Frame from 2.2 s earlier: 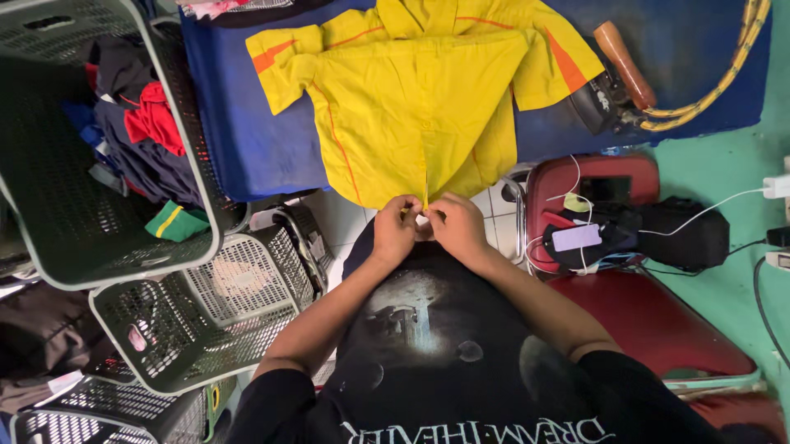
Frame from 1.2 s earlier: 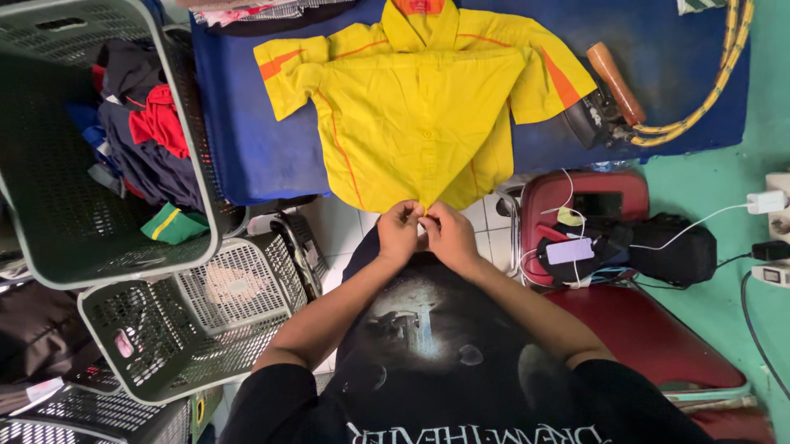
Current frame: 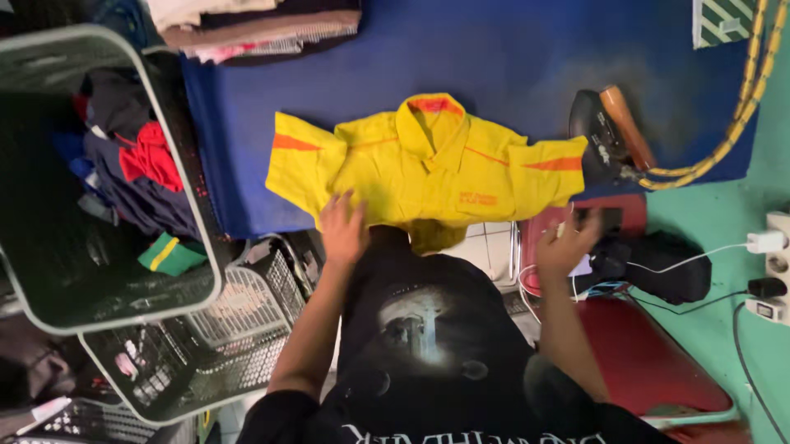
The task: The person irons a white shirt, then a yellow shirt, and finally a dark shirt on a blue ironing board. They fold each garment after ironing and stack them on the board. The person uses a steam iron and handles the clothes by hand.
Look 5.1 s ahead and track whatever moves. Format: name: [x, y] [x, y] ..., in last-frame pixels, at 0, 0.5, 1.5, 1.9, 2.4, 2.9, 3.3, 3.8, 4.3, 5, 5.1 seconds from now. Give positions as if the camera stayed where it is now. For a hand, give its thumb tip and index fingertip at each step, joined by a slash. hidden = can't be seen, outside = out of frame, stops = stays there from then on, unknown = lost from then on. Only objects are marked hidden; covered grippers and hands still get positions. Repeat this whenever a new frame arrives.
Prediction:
yellow shirt with orange trim: [426, 173] [423, 195] [416, 187] [457, 240] [550, 116] [604, 65] [438, 112] [440, 108] [440, 124] [415, 143] [414, 147]
steam iron with wooden handle: [607, 138] [627, 126] [667, 110] stops
left hand: [361, 220]/[362, 204] [346, 124]/[338, 115] [312, 178]/[311, 174] [276, 219]/[253, 223] outside unknown
right hand: [552, 224]/[570, 205] [633, 137]/[656, 125] [522, 174]/[530, 169] [698, 256]/[689, 260] outside [707, 294]/[742, 302] [372, 263]/[365, 253] [582, 165]/[628, 169] [577, 197]/[579, 188] [520, 88]/[532, 70] [496, 85]/[508, 57]

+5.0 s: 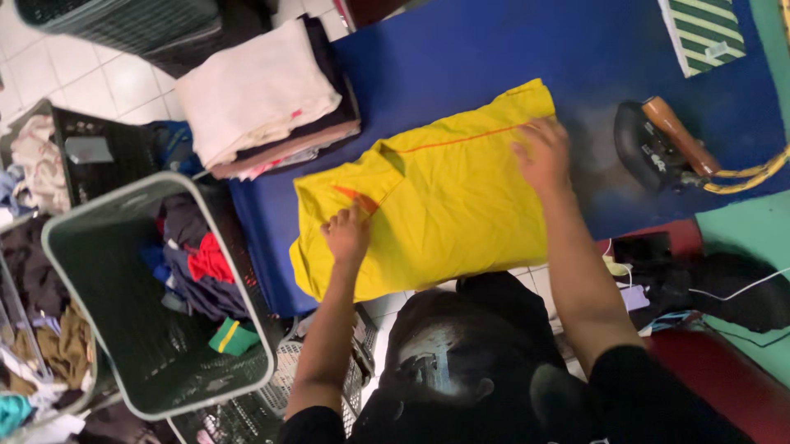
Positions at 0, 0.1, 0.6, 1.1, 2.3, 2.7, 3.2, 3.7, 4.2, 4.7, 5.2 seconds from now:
yellow shirt with orange trim: [432, 203] [439, 192] [446, 168] [427, 179] [392, 215] stops
steam iron with wooden handle: [658, 146] [658, 146] [658, 146] [658, 146] [606, 157] [489, 192] [485, 137] [424, 159] [449, 176] [516, 151] [586, 124]
left hand: [366, 219]/[355, 199] [351, 207]/[352, 195] [398, 198]/[382, 173] [347, 196]/[322, 190] [383, 235]/[363, 216] [350, 219]/[328, 204] [338, 228]/[322, 212] [352, 295]/[326, 290] [229, 166]/[188, 129] unknown
right hand: [514, 144]/[521, 128] [492, 144]/[497, 119] [485, 164]/[493, 130] [486, 147]/[497, 108] [614, 161]/[618, 144] [499, 192]/[494, 160] [490, 126]/[487, 98] [423, 154]/[410, 129] [443, 166]/[431, 144] unknown

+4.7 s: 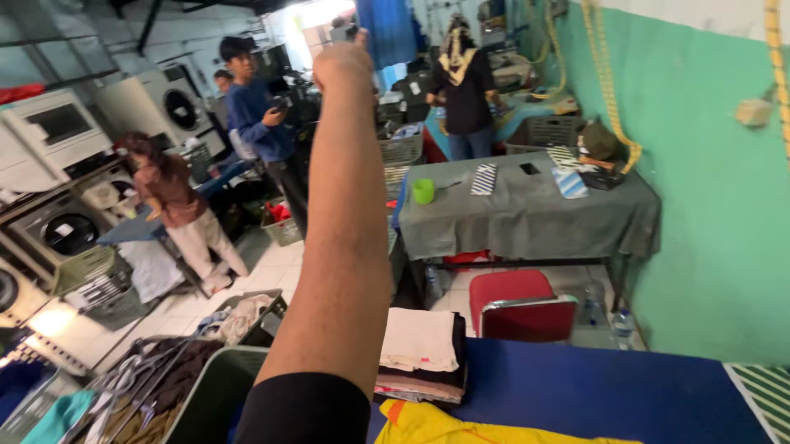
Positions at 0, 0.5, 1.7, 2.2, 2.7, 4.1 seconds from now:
left hand: [377, 23]/[360, 41] [463, 362]/[472, 351] outside outside outside outside

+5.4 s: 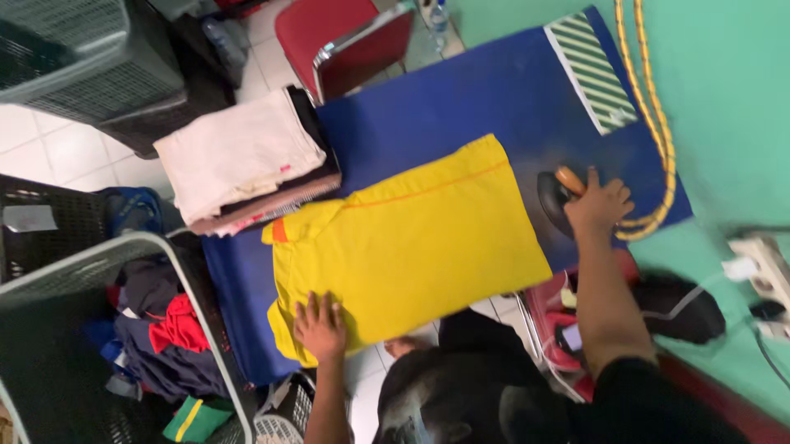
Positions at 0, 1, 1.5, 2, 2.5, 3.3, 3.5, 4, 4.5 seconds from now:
yellow shirt with orange trim: [407, 253] [415, 275] [423, 283] [420, 282] [409, 286] [413, 284] [411, 284] [418, 278] [417, 274]
left hand: [334, 301]/[320, 288] [311, 344]/[311, 349] [333, 373]/[331, 378] [303, 314]/[285, 300] [285, 295]/[273, 296] [304, 290]/[294, 272] [317, 322]/[309, 304] [350, 358]/[352, 336] [335, 308]/[336, 309]
right hand: [570, 196]/[589, 168] [514, 225]/[509, 218] [532, 253]/[518, 244] [484, 230]/[485, 213] [509, 212]/[511, 199] [496, 238]/[495, 221] [496, 251]/[493, 241] [391, 321]/[378, 317] [384, 276]/[379, 274]

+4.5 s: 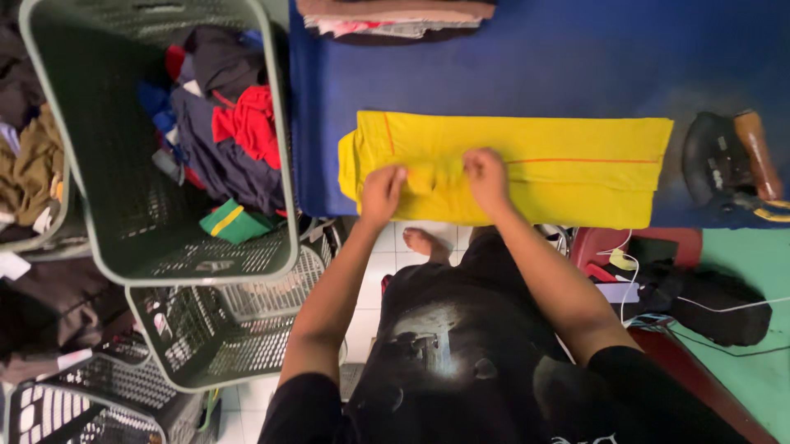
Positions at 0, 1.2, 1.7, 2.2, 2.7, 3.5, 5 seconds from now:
yellow shirt with orange trim: [506, 169] [507, 171] [501, 170] [509, 169] [493, 181] [497, 171] [499, 184]
left hand: [405, 170]/[402, 172] [410, 163]/[420, 135] [405, 168]/[407, 141] [371, 128]/[345, 95] [343, 127]/[335, 123] [380, 194]/[354, 176] [367, 242]/[359, 220]
right hand: [470, 157]/[465, 153] [436, 178]/[448, 140] [550, 172]/[581, 151] [635, 168]/[634, 159] [630, 150]/[632, 146] [584, 178]/[584, 157] [632, 244]/[651, 238]

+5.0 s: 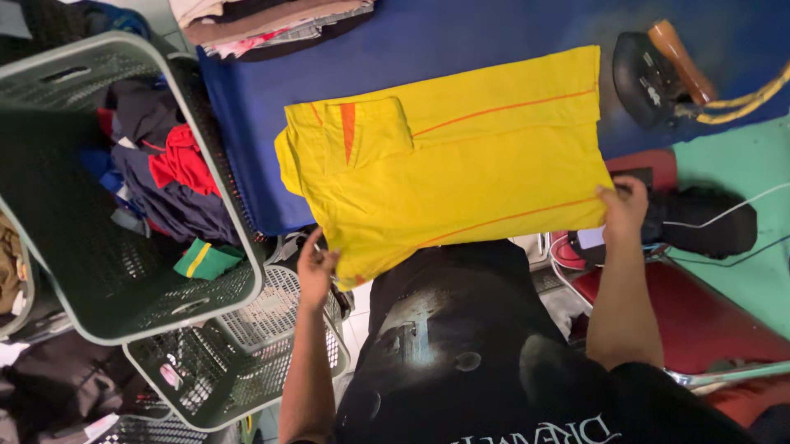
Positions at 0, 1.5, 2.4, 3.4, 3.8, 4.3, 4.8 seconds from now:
yellow shirt with orange trim: [451, 158] [444, 131] [441, 132] [445, 134] stops
left hand: [338, 248]/[325, 228] [304, 141]/[288, 135] [364, 182]/[348, 157] [446, 175]/[438, 141] [366, 165]/[348, 144] [327, 79]/[313, 77] [323, 81]/[313, 82]
right hand: [598, 183]/[615, 172] [528, 137]/[550, 107] [528, 122]/[536, 100] [524, 126]/[551, 93] [550, 110]/[560, 94] [367, 115]/[360, 91] [370, 106]/[358, 83]

